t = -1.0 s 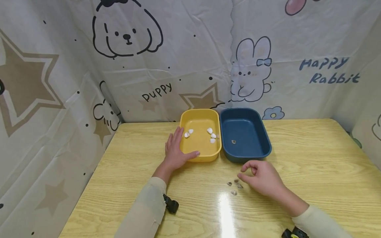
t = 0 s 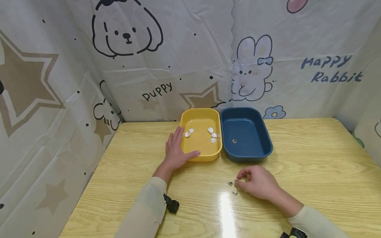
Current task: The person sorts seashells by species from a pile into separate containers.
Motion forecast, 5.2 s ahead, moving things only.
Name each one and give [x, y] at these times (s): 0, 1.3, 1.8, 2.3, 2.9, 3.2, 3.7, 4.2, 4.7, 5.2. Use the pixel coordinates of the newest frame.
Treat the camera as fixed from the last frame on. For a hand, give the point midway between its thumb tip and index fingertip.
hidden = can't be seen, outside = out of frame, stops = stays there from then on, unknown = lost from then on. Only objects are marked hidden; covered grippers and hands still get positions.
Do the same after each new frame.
small white and brown seashell: [236, 180] [232, 180] [232, 180] [233, 178] [232, 170] [232, 162] [233, 143] [233, 130] [235, 120] [234, 122]
right hand: [235, 179] [231, 179] [230, 179] [231, 177] [230, 169] [231, 162] [232, 144] [233, 130] [233, 120] [234, 121]

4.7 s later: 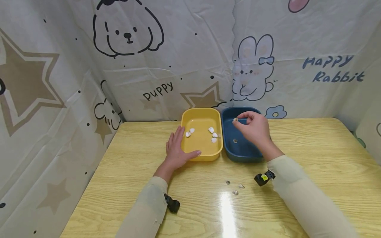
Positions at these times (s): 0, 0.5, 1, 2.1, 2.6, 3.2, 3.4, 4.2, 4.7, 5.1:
small white and brown seashell: [236, 120] [235, 122] [234, 124] [235, 138] stops
right hand: [234, 120] [235, 121] [234, 124] [230, 121] [226, 129] [228, 147] [229, 154] [229, 173] [227, 181] [227, 182]

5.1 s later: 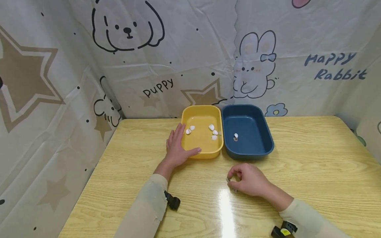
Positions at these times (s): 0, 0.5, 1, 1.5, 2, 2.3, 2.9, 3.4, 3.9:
tiny dark gray seashell: [228, 180] [228, 180] [227, 180] [227, 180] [227, 176] [227, 170] [228, 153] [230, 138] [233, 124]
right hand: [227, 180] [227, 180] [227, 180] [227, 179] [227, 176] [227, 170] [227, 154] [230, 140] [232, 126]

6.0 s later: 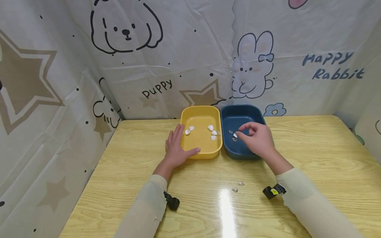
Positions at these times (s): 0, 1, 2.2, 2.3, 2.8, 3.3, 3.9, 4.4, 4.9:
right hand: [236, 131] [241, 165] [239, 183] [239, 183] [238, 183] [237, 183] [238, 183] [237, 180] [237, 176]

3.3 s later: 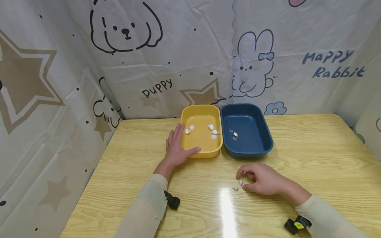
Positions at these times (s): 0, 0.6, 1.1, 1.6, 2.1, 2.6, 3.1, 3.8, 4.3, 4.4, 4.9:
small cream ribbed seashell: [240, 182] [241, 182] [240, 181] [239, 176] [239, 166] [237, 148] [236, 130] [236, 113] [238, 113] [238, 114] [238, 117]
right hand: [238, 181] [238, 182] [237, 179] [237, 175] [237, 166] [235, 148] [235, 131] [236, 114] [238, 113] [238, 114] [238, 116]

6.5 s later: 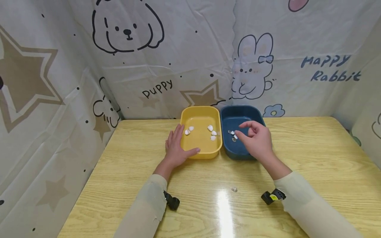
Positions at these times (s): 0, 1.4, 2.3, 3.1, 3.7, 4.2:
right hand: [236, 129] [234, 180] [233, 189] [231, 189] [232, 189] [232, 183]

